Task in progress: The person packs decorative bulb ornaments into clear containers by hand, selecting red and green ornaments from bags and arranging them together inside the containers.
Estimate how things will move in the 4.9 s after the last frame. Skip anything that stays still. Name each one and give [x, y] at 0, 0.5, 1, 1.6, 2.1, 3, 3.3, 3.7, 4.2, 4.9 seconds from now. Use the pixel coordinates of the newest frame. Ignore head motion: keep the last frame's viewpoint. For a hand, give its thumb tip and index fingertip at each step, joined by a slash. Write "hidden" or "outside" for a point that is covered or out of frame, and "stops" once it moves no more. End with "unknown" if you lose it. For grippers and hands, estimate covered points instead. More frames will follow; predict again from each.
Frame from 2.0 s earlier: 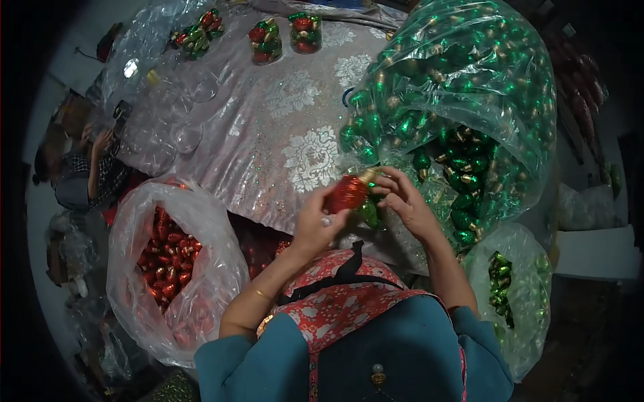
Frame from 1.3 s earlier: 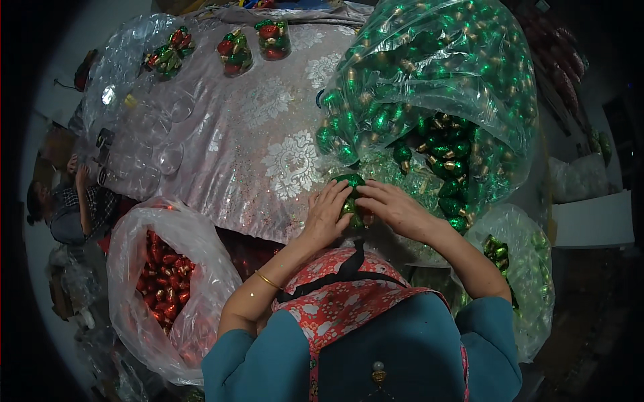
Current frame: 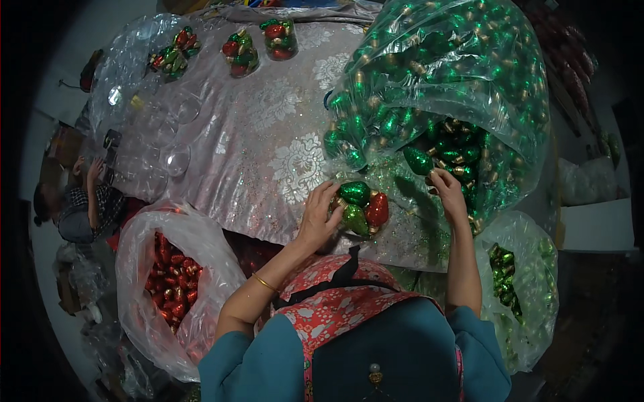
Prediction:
clear plastic container: [357, 215] [364, 218] [269, 123] [266, 64] stops
clear plastic container: [183, 107] [183, 107] [183, 107] [193, 111] [296, 182] [351, 226] [339, 217] [359, 224] [368, 215] [358, 215]
red bulb ornament: [377, 210] [384, 209] [286, 102] hidden hidden hidden hidden hidden hidden hidden
dark green bulb ornament: [419, 161] [424, 189] [426, 192] [429, 201] [423, 184] [363, 210] stops
light green bulb ornament: hidden hidden hidden hidden hidden hidden hidden [510, 274] [372, 210] [363, 221]
left hand: [341, 209]/[338, 185] [340, 200]/[338, 187] [248, 113]/[250, 114] [195, 110]/[189, 106] [264, 196]/[275, 189] [326, 232]/[333, 227] [322, 232]/[322, 227] [339, 225]/[337, 217] [356, 226]/[354, 186] [170, 250]/[161, 245]
right hand: [430, 176]/[430, 173] [424, 201]/[423, 203] [422, 206]/[429, 205] [424, 212]/[433, 212] [430, 195]/[435, 193] [510, 253]/[505, 252] [494, 268]/[497, 279] [508, 269]/[516, 278] [386, 218]/[388, 202] [399, 199]/[396, 197]

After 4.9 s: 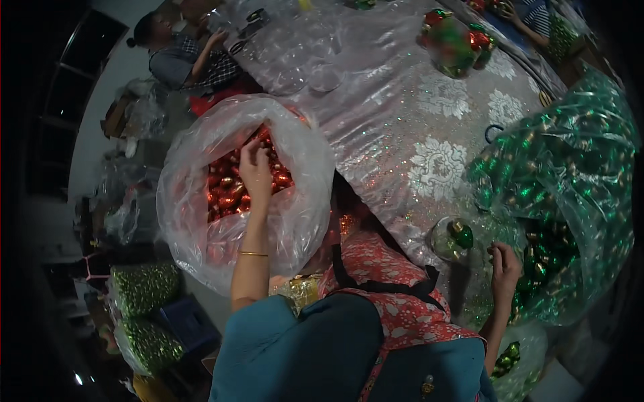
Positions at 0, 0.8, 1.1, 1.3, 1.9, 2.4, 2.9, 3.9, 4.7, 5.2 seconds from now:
clear plastic container: [452, 239] [452, 239] [452, 239] [444, 236] [441, 237] [440, 243] [447, 245] [449, 240] [443, 242] [440, 233]
red bulb ornament: hidden [257, 162] [344, 170] [468, 234] [455, 235] [449, 226] [463, 227] [461, 232] [461, 229] [464, 227]
dark green bulb ornament: hidden hidden hidden hidden hidden hidden hidden [482, 250] [446, 245] [448, 239]
left hand: [264, 151]/[257, 140] [276, 166]/[264, 166] [348, 182]/[333, 157] [447, 245]/[457, 211] [428, 247]/[443, 242] [424, 259]/[445, 249] [426, 252]/[446, 244] [428, 244]/[444, 241] [433, 244]/[438, 243] [443, 249]/[445, 246]
right hand: [497, 250]/[494, 247] [501, 253]/[501, 249] [483, 247]/[485, 234] [461, 237]/[475, 214] [446, 232]/[455, 231] [441, 227]/[449, 230] [509, 241]/[509, 244] [496, 259]/[501, 247] [451, 258]/[458, 251] [450, 252]/[453, 246]

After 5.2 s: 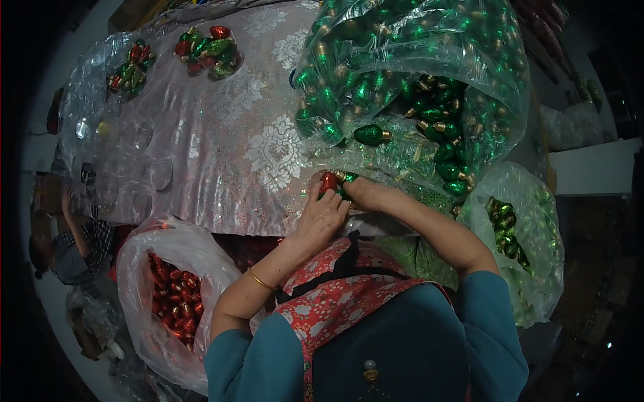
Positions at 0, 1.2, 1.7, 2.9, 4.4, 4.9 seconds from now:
clear plastic container: [335, 193] [349, 201] [343, 203] [340, 199] [343, 195] [336, 198]
red bulb ornament: [328, 182] [348, 180] [345, 185] [321, 183] stops
dark green bulb ornament: [344, 192] [347, 200] [343, 206] hidden hidden hidden
light green bulb ornament: hidden hidden hidden [347, 198] [331, 194] [332, 185]
left hand: [338, 210]/[338, 206] [329, 210]/[333, 201] [325, 214]/[335, 200] [335, 226]/[338, 221] [339, 231]/[342, 223] [330, 224]/[335, 214]
right hand: [354, 201]/[353, 194] [508, 205]/[508, 210] [476, 219]/[485, 213] [362, 209]/[359, 189] [332, 214]/[328, 192] [379, 139]/[376, 128]

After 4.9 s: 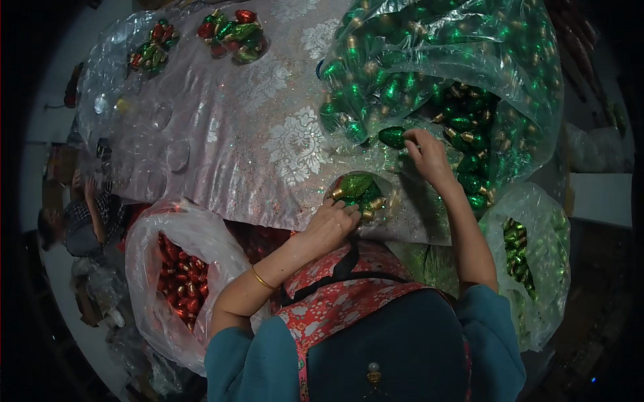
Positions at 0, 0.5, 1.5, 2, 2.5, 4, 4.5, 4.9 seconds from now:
dark green bulb ornament: [394, 138] [415, 132] [400, 140] [400, 140] [400, 140] [363, 181] [357, 181] [363, 179]
left hand: [347, 225]/[354, 215] [176, 261]/[175, 259] [333, 210]/[325, 193] [357, 223]/[356, 208] [356, 219]/[356, 210] [351, 184]/[362, 168] [354, 190]/[362, 167] [346, 189]/[356, 170]
right hand: [408, 144]/[406, 132] [435, 143]/[433, 137] [363, 184]/[357, 161] [376, 201]/[377, 189] [375, 205]/[377, 198] [378, 194]/[383, 186] [377, 187]/[379, 175] [368, 194]/[370, 184]

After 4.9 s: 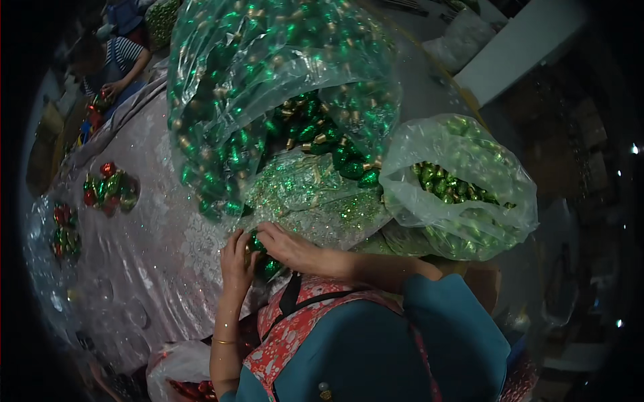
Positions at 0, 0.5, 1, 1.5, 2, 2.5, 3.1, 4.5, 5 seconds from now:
clear plastic container: [265, 257] [274, 249] [272, 248] [276, 249] [278, 250] [279, 253] [275, 258] [277, 252] [274, 252]
dark green bulb ornament: [258, 241] [266, 236] [267, 234] [270, 228] [271, 228] [271, 233] [264, 239] stops
light green bulb ornament: hidden hidden [430, 170] [277, 256] [282, 256] [287, 256] stops
left hand: [255, 256]/[249, 238] [263, 252]/[254, 235] [264, 248]/[257, 229] [266, 241]/[261, 225] [269, 239]/[261, 222] [272, 242]/[263, 225] [253, 260]/[239, 242] [233, 370]/[227, 371] [250, 296]/[225, 284]
right hand: [269, 250]/[264, 241] [432, 177]/[437, 178] [428, 175]/[432, 167] [293, 254]/[269, 246] [293, 246]/[272, 246] [295, 246]/[281, 247] [299, 244]/[269, 233] [305, 247]/[269, 232] [301, 244]/[268, 230]

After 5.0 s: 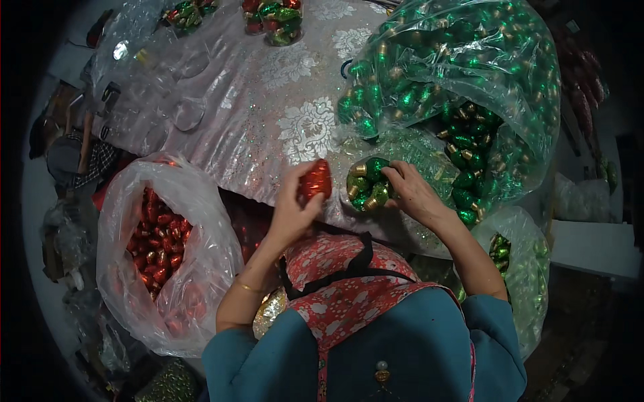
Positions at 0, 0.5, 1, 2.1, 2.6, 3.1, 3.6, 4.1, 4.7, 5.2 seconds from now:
clear plastic container: [369, 188] [370, 191] [368, 193] [375, 203] [379, 201] [372, 203] [379, 199] [378, 202] [364, 185] [285, 78]
dark green bulb ornament: [374, 169] [376, 173] [383, 174] [385, 184] [387, 183] [389, 182] [391, 181] [391, 181] [374, 163] [284, 54]
light green bulb ornament: [378, 196] [372, 200] hidden [391, 206] [397, 202] [397, 202] [397, 202] [397, 202] [366, 178] [278, 59]
red bulb ornament: [316, 182] [349, 172] [342, 166] [360, 184] [381, 183] [370, 187] [363, 197] [360, 193] [347, 176] [267, 70]
left hand: [320, 197]/[311, 167] [350, 180]/[348, 155] [344, 171]/[336, 143] [355, 201]/[366, 167] [374, 205]/[379, 165] [355, 228]/[359, 209] [353, 224]/[367, 203] [349, 218]/[367, 203] [337, 202]/[354, 185] [274, 96]/[273, 72]
right hand: [392, 205]/[385, 169] [388, 192]/[385, 180] [366, 204]/[358, 197] [386, 210]/[398, 189] [382, 189]/[389, 164] [367, 196]/[373, 166] [412, 194]/[415, 174] [405, 209]/[406, 195] [377, 195]/[397, 173] [319, 106]/[325, 89]

